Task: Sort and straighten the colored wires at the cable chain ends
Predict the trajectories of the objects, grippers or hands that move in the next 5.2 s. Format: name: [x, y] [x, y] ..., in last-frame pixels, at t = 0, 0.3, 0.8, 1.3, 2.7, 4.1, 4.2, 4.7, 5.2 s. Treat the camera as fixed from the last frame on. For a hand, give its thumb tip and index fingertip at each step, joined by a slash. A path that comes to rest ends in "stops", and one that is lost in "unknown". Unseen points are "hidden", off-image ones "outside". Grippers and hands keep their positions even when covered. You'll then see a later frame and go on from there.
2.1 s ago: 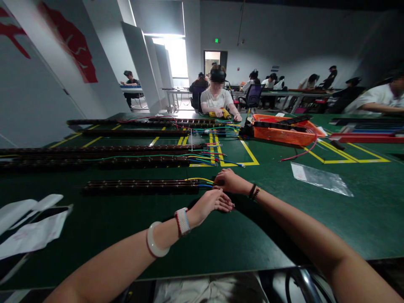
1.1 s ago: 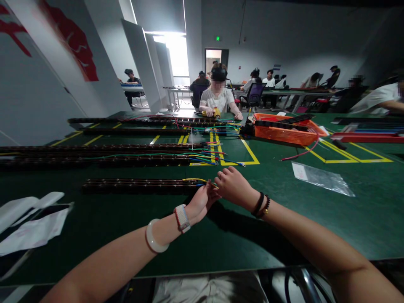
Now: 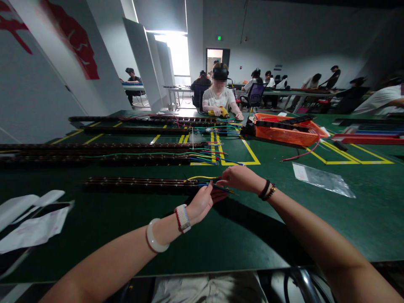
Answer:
left hand: [214, 181]/[222, 185] [214, 181]/[222, 187] [215, 181]/[222, 189] [213, 182]/[221, 188] [225, 186]/[230, 205] [213, 181]/[219, 185] [213, 181]/[219, 185] [215, 183]/[221, 186] [216, 183]/[222, 187]
right hand: [218, 183]/[228, 184] [223, 189]/[230, 193] [220, 178]/[224, 180] [216, 189]/[228, 190] [211, 186]/[214, 184] [222, 193]/[222, 189] [223, 190]/[226, 190] [220, 176]/[223, 178] [225, 192]/[230, 192]

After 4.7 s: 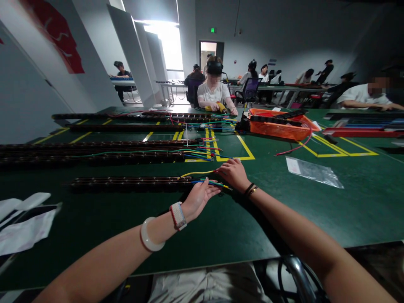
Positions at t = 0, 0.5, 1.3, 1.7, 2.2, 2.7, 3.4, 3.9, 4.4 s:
short black cable chain with colored wires: [133, 183] [131, 183] [132, 182] [131, 182] [132, 183] [131, 183] [131, 183] [132, 176] [136, 166]
left hand: [210, 179]/[216, 182] [211, 179]/[217, 183] [209, 179]/[216, 184] [209, 179]/[218, 184] [210, 178]/[219, 186] [224, 189]/[224, 201] [203, 207]/[202, 210] [132, 180]/[103, 176] [136, 168]/[100, 164]
right hand: [215, 172]/[219, 174] [220, 188]/[225, 187] [217, 177]/[221, 176] [220, 197]/[223, 188] [218, 185]/[226, 185] [217, 185]/[224, 185] [184, 189]/[187, 176] [179, 182]/[184, 173] [179, 167]/[182, 146]

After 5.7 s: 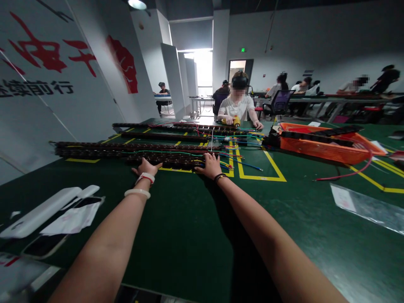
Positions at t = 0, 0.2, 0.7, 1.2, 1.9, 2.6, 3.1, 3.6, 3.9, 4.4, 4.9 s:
long black cable chain with short colored wire ends: [134, 147] [134, 147] [134, 147] [135, 139] [141, 133] [128, 143] [126, 166] [132, 165] [125, 168] [118, 174] [125, 173]
right hand: [195, 168]/[204, 155] [194, 165]/[203, 153] [222, 144]/[222, 138] [227, 139]/[227, 141] [212, 113]/[208, 107] [215, 166]/[212, 158] [236, 188]/[232, 179] [230, 197]/[226, 188] [224, 199]/[219, 189] [220, 208]/[222, 197] [225, 207]/[226, 207]

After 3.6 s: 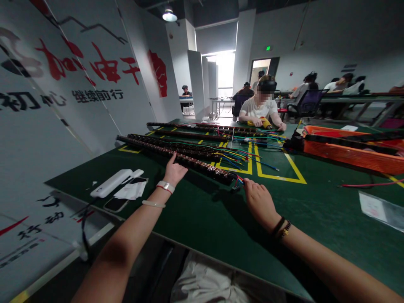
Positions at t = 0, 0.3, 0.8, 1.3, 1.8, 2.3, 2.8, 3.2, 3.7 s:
left hand: [177, 153]/[186, 153] [169, 156]/[178, 156] [209, 196]/[220, 197] [283, 232]/[284, 245] [246, 195]/[257, 201] [238, 189]/[252, 195] [237, 188]/[254, 196] [237, 188]/[253, 194] [237, 188]/[253, 197]
right hand: [248, 189]/[244, 181] [243, 189]/[238, 181] [239, 198]/[241, 189] [243, 197]/[244, 198] [244, 196]/[245, 198] [244, 197]/[245, 198] [239, 199]/[247, 200] stops

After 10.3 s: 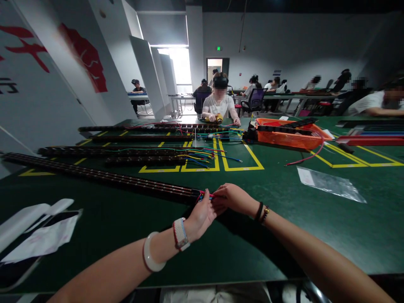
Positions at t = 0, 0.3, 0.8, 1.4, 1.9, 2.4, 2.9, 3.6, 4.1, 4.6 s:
left hand: [211, 190]/[223, 197] [210, 189]/[224, 197] [211, 192]/[217, 195] [212, 193]/[220, 194] [212, 192]/[221, 196] [213, 192]/[221, 194] [213, 194]/[221, 195] [213, 192]/[223, 195] [221, 196]/[231, 206] [227, 200]/[237, 219]
right hand: [214, 199]/[213, 201] [213, 197]/[217, 202] [217, 199]/[215, 197] [221, 192]/[222, 193] [218, 191]/[222, 192] [221, 186]/[225, 185] [222, 193]/[231, 197] [224, 189]/[237, 198] [219, 195]/[232, 204] [221, 192]/[230, 192]

